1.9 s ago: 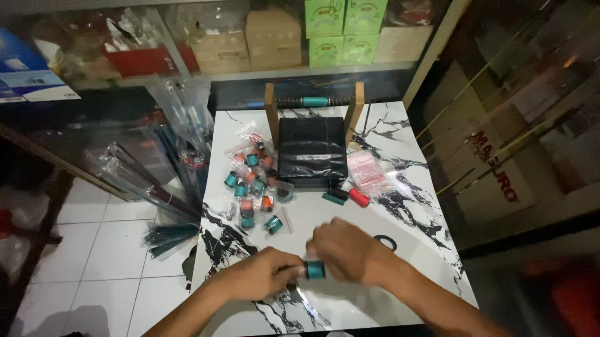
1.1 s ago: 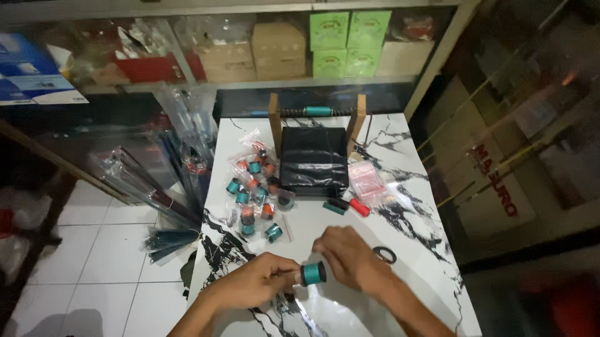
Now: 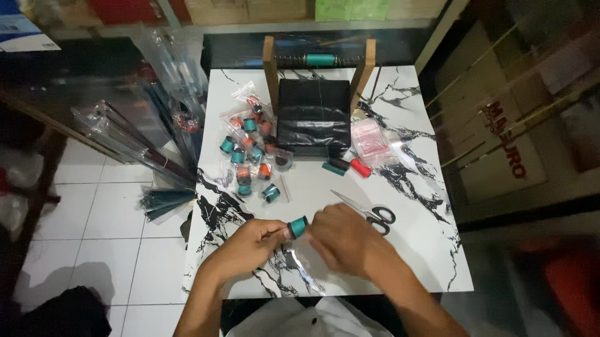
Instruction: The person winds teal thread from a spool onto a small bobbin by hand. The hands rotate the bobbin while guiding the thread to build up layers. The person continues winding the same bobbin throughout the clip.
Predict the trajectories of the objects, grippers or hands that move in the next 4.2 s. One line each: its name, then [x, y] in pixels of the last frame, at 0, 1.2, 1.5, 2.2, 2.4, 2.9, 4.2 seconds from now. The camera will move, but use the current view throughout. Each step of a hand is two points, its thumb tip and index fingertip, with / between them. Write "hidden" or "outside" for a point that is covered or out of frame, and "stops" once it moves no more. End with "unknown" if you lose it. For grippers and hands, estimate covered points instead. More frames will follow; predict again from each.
small black bobbin with teal thread: [298, 227] [296, 210] [311, 221] [304, 202] [299, 202] [295, 201] [306, 215]
left hand: [288, 232]/[281, 250] [281, 215]/[290, 216] [294, 225]/[306, 228] [287, 209]/[300, 213] [283, 208]/[294, 210] [279, 206]/[288, 205] [290, 220]/[300, 226]
right hand: [312, 239]/[313, 242] [318, 229]/[314, 228] [317, 212]/[314, 209] [317, 219]/[307, 218] [328, 225]/[325, 231] [314, 227]/[312, 234] [313, 233]/[307, 235]

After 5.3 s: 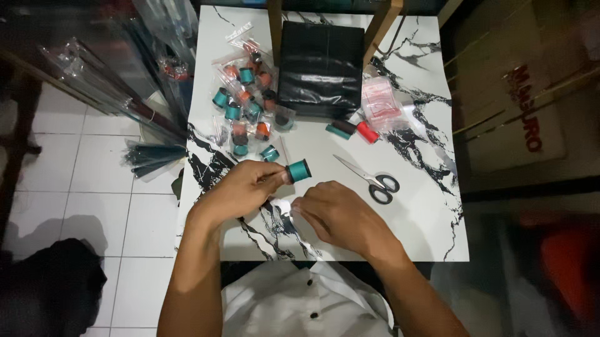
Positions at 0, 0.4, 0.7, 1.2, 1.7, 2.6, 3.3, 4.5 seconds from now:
small black bobbin with teal thread: [298, 171] [312, 195] [299, 178] [294, 170] [295, 165] [313, 200] [310, 182] [306, 184]
left hand: [280, 178]/[291, 178] [292, 199]/[305, 201] [284, 182]/[294, 181] [277, 176]/[287, 173] [277, 171]/[287, 171] [295, 198]/[307, 203] [290, 184]/[302, 185] [289, 184]/[295, 201]
right hand: [301, 209]/[297, 212] [314, 177]/[305, 177] [311, 200]/[305, 207] [301, 206]/[300, 208] [300, 200]/[295, 204] [318, 169]/[313, 171] [316, 191]/[312, 192] [307, 204]/[305, 206]

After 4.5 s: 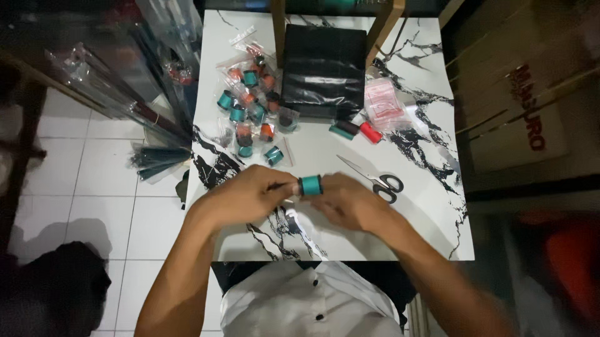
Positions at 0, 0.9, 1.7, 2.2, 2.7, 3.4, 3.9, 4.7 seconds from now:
small black bobbin with teal thread: [310, 185] [312, 187] [310, 197] [301, 182] [305, 187] [306, 192] [302, 202] [283, 162]
left hand: [294, 185]/[300, 202] [296, 189]/[301, 204] [292, 197]/[301, 201] [286, 188]/[294, 188] [289, 192]/[298, 194] [293, 198]/[303, 201] [287, 208]/[298, 211] [268, 173]/[279, 175]
right hand: [312, 205]/[310, 207] [316, 212]/[309, 215] [329, 202]/[315, 199] [321, 220]/[320, 222] [315, 212]/[303, 212] [325, 192]/[314, 185] [339, 179]/[332, 182] [304, 197]/[295, 198]

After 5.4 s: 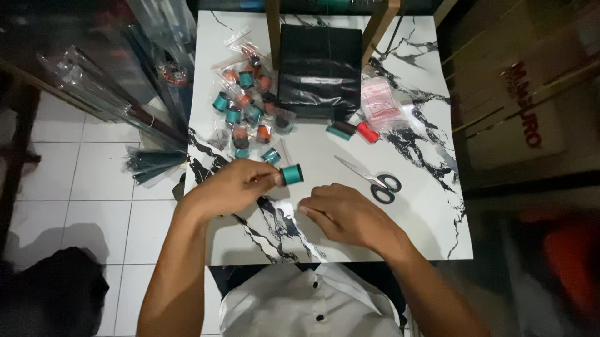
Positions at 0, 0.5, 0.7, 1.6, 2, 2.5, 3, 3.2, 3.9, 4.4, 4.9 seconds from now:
small black bobbin with teal thread: [292, 174] [301, 174] [315, 200] [323, 205] [314, 211] [314, 196] [306, 178] [314, 200] [329, 216] [319, 214] [313, 211]
left hand: [273, 179]/[282, 182] [282, 175]/[292, 181] [297, 197]/[305, 205] [305, 210]/[312, 212] [299, 213]/[303, 221] [299, 201]/[307, 203] [294, 183]/[285, 197] [299, 203]/[296, 217] [317, 216]/[300, 230] [306, 216]/[307, 231] [295, 213]/[303, 216]
right hand: [305, 210]/[306, 217] [314, 201]/[321, 208] [327, 197]/[334, 207] [337, 204]/[331, 210] [337, 210]/[328, 213] [324, 211]/[323, 211] [320, 218]/[311, 217] [330, 202]/[328, 206] [343, 184]/[334, 182] [361, 182]/[338, 183] [335, 211]/[341, 220]

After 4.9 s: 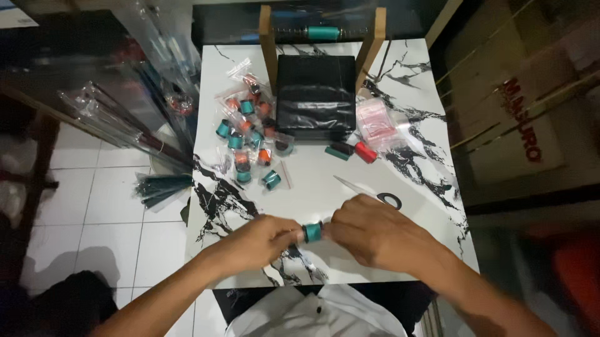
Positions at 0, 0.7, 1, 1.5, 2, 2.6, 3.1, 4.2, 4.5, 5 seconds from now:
small black bobbin with teal thread: [312, 232] [320, 241] [302, 199] [309, 202] [309, 203] [307, 195] [310, 206] [314, 213] [305, 199] [300, 194]
left hand: [294, 235]/[303, 238] [299, 239]/[313, 237] [282, 202]/[292, 207] [289, 205]/[299, 208] [290, 205]/[300, 203] [290, 202]/[295, 204] [283, 217]/[297, 211] [291, 220]/[300, 214] [282, 207]/[293, 200] [272, 206]/[288, 195]
right hand: [331, 233]/[337, 241] [334, 196]/[320, 197] [320, 239]/[319, 243] [317, 229]/[316, 231] [319, 223]/[313, 224] [312, 230]/[304, 231] [319, 190]/[306, 192] [326, 177]/[315, 176] [316, 240]/[311, 241] [316, 214]/[308, 215]

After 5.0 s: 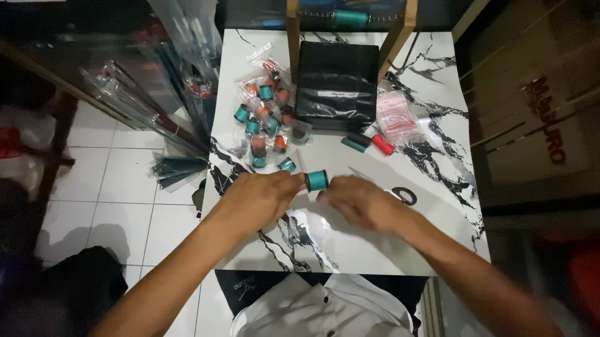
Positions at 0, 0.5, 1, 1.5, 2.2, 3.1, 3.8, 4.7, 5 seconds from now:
small black bobbin with teal thread: [316, 181] [326, 187] [329, 202] [327, 205] [331, 200] [321, 191] [318, 185] [336, 203] [320, 175]
left hand: [288, 190]/[304, 182] [301, 192]/[316, 188] [308, 203]/[320, 204] [308, 205]/[314, 208] [311, 202]/[319, 202] [304, 194]/[311, 195] [300, 189]/[308, 189] [314, 203]/[321, 211] [301, 177]/[308, 185]
right hand: [331, 202]/[322, 203] [336, 180]/[322, 179] [329, 175]/[324, 176] [331, 187]/[326, 191] [332, 167]/[321, 165] [325, 228]/[321, 229] [334, 222]/[321, 221] [342, 178]/[330, 176] [329, 203]/[324, 203]

